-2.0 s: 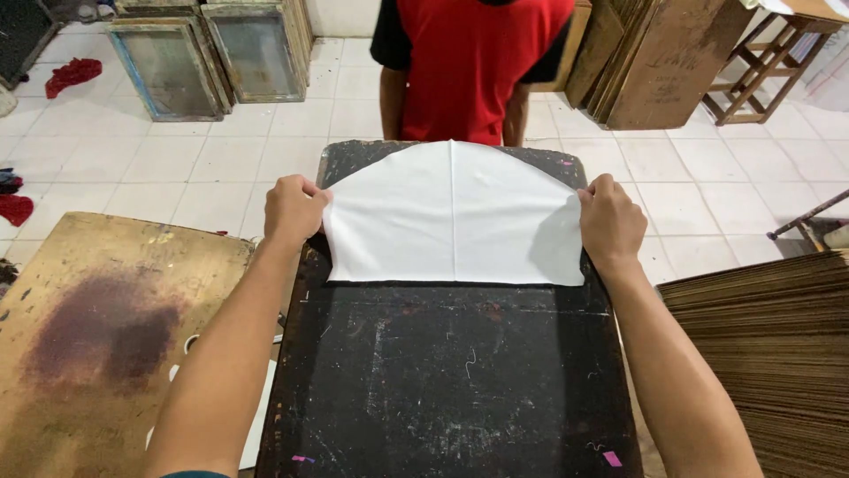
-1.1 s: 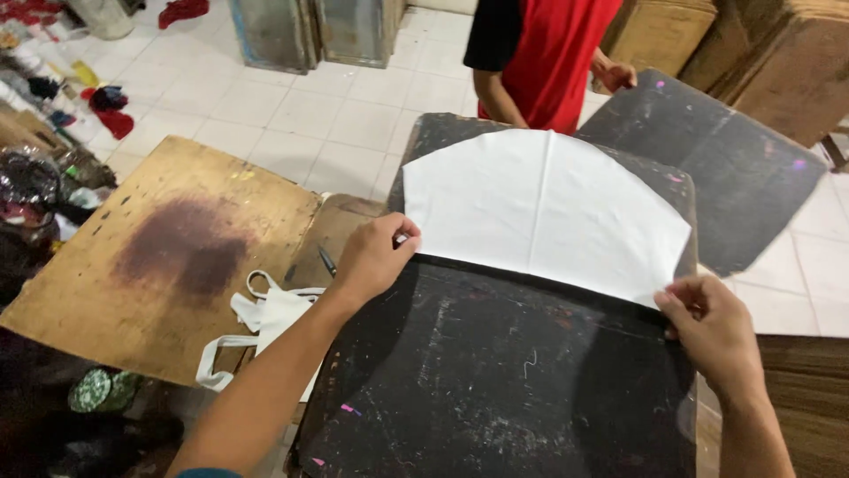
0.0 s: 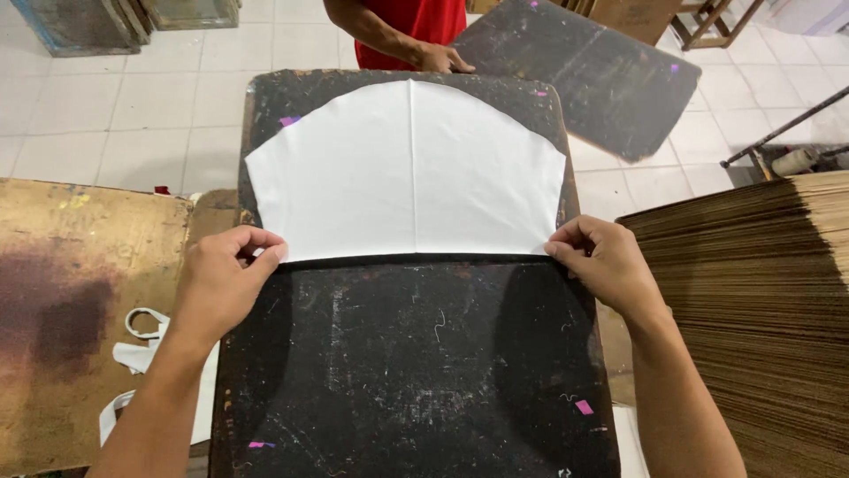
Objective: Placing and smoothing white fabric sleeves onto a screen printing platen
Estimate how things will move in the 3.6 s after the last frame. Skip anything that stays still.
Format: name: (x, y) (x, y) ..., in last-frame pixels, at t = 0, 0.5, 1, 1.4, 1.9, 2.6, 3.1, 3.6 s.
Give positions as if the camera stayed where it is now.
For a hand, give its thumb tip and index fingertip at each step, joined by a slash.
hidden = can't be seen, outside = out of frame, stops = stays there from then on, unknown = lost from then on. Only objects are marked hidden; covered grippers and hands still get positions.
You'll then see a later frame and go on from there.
left hand: (278, 255)/(281, 246) (277, 258)/(279, 251) (274, 256)/(278, 259) (248, 237)/(236, 258) (392, 256)/(373, 258) (392, 301)/(387, 225) (367, 291)/(330, 222) (367, 188)/(309, 143)
right hand: (554, 250)/(556, 242) (551, 260)/(553, 254) (549, 256)/(555, 260) (552, 256)/(556, 255) (434, 262)/(430, 261) (420, 287)/(387, 254) (578, 174)/(602, 134) (406, 200)/(384, 158)

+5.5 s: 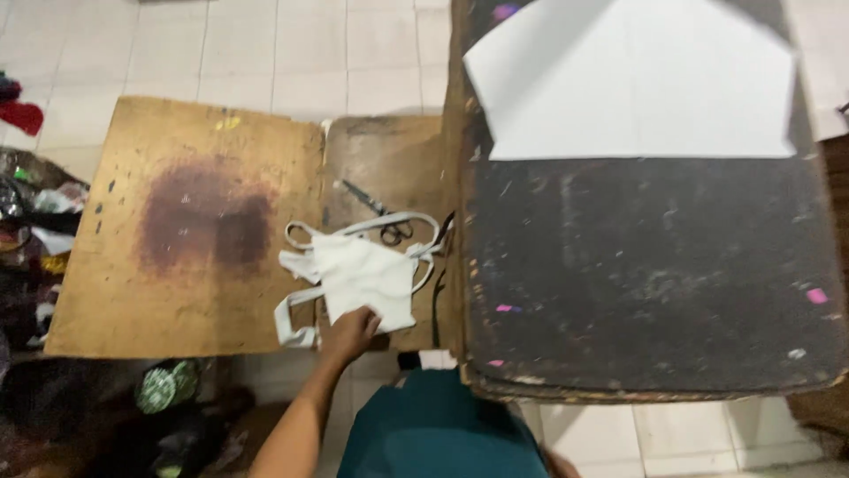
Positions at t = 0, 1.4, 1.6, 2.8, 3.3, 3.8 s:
white fabric sleeve: (367, 281) (357, 276) (357, 276) (254, 256) (345, 313) (587, 466)
left hand: (380, 318)/(373, 324) (394, 322)/(384, 313) (392, 313)/(384, 315) (167, 282)/(162, 272) unknown
right hand: (539, 438)/(531, 452) (532, 411)/(529, 411) (526, 413)/(526, 415) unknown

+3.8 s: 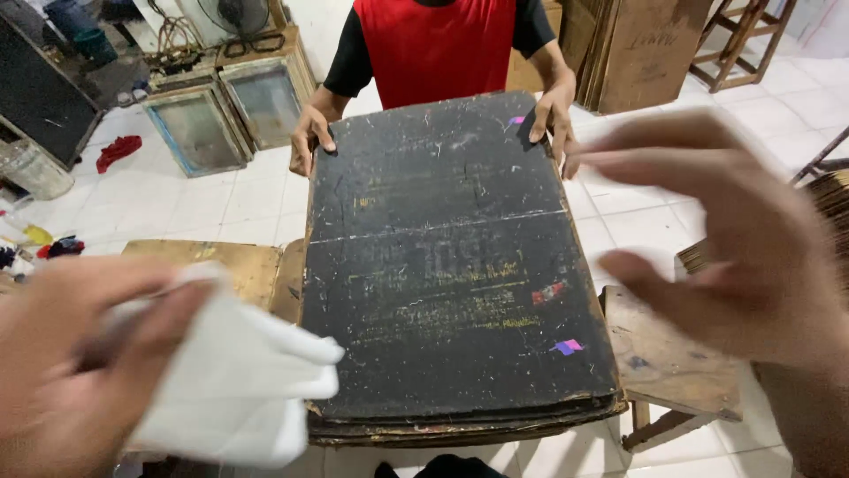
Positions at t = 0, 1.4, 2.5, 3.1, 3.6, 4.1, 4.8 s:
white fabric sleeve: (225, 378) (416, 114) (423, 160) (425, 169) (418, 164) (413, 157) (420, 160)
left hand: (199, 282)/(230, 316) (270, 56)/(265, 75) (337, 174)/(319, 161) (322, 164)/(318, 164) (318, 173)/(312, 167) (329, 200)/(331, 204) (335, 218)/(337, 216)
right hand: (617, 271)/(610, 158) (548, 22)/(561, 46) (506, 136)/(525, 121) (523, 136)/(524, 136) (520, 179)/(533, 185) (510, 179)/(522, 176) (527, 193)/(528, 190)

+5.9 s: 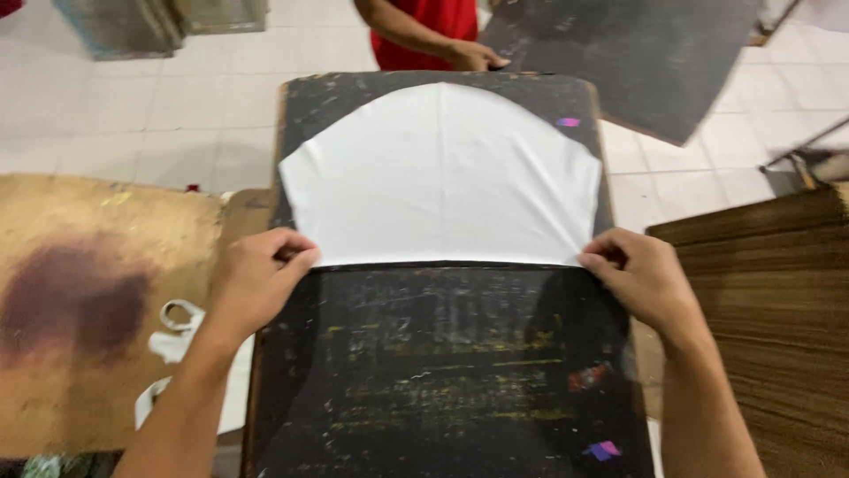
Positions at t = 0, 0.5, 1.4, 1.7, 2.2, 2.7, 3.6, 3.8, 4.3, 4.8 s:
left hand: (315, 254)/(313, 248) (310, 254)/(311, 260) (424, 253)/(405, 254) (420, 252)/(409, 249) (401, 231)/(414, 193) (425, 254)/(442, 219) (404, 195)/(385, 150) (365, 198)/(332, 154) (497, 225)/(494, 177) (465, 187)/(467, 142)
right hand: (586, 261)/(587, 250) (582, 259)/(588, 260) (465, 260)/(472, 261) (471, 257)/(472, 258) (456, 289)/(420, 261) (598, 172)/(630, 146) (422, 137)/(440, 98) (457, 153)/(481, 113) (500, 238)/(526, 192) (496, 276)/(531, 227)

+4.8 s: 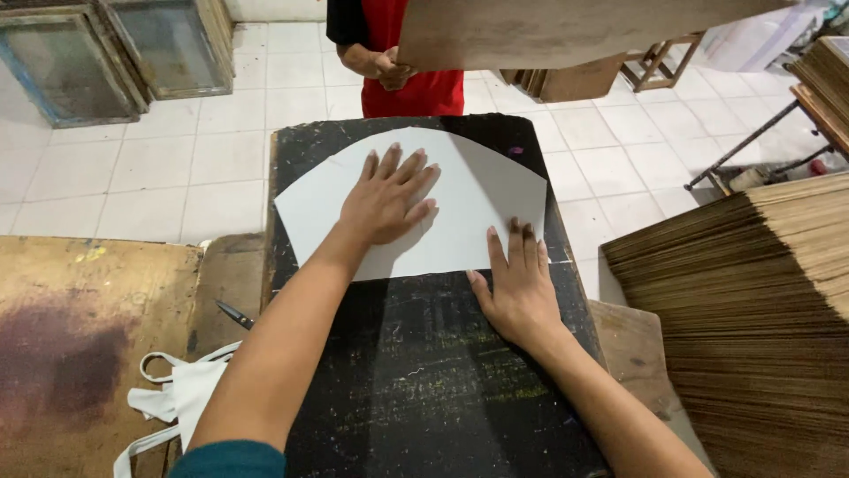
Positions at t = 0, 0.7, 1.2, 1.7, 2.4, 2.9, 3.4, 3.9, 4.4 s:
white fabric sleeve: (199, 394) (199, 394) (199, 394) (199, 394) (202, 425) (208, 425) (199, 424) (197, 414) outside
left hand: (435, 202)/(432, 166) (341, 336)/(303, 291) outside/(193, 457) (219, 468)/(221, 468) (236, 468)/(232, 466) (229, 477)/(235, 471) (233, 473)/(227, 474) (164, 425)/(156, 429) outside
right hand: (470, 273)/(493, 230) (411, 338)/(406, 273) (654, 346)/(646, 315) outside outside outside outside outside (742, 475)/(743, 465)

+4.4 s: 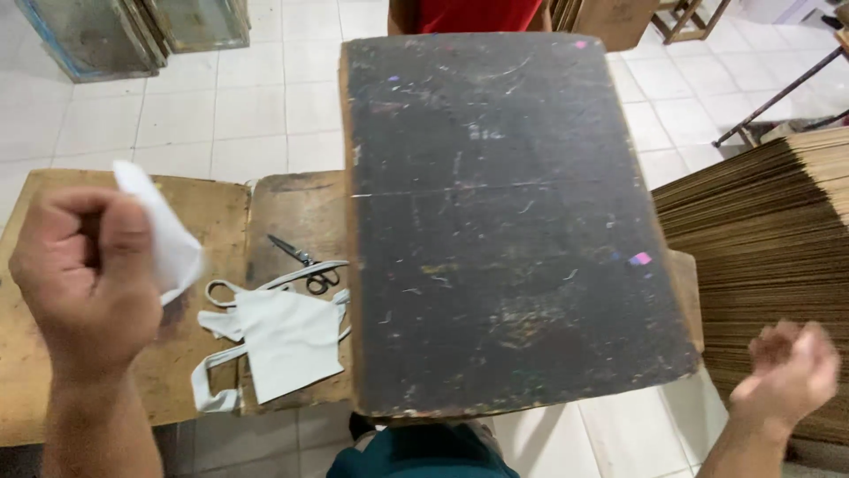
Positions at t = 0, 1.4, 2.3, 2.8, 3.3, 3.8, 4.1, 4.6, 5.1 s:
white fabric sleeve: (159, 239) (552, 111) (513, 42) (495, 94) (486, 99) (499, 86) stops
left hand: (131, 205)/(128, 209) (402, 68)/(381, 84) (398, 86)/(400, 92) (387, 86)/(354, 68) (354, 83)/(355, 85) (401, 134)/(391, 123) (398, 144)/(396, 139) (399, 155)/(396, 153) (393, 160)/(394, 163)
right hand: (800, 339)/(801, 332) (759, 25)/(792, 1) (636, 67)/(641, 68) (605, 81)/(620, 61) (607, 78)/(608, 77) (604, 140)/(610, 145) (603, 133)/(612, 129) (614, 142)/(613, 136) (619, 146)/(614, 143)

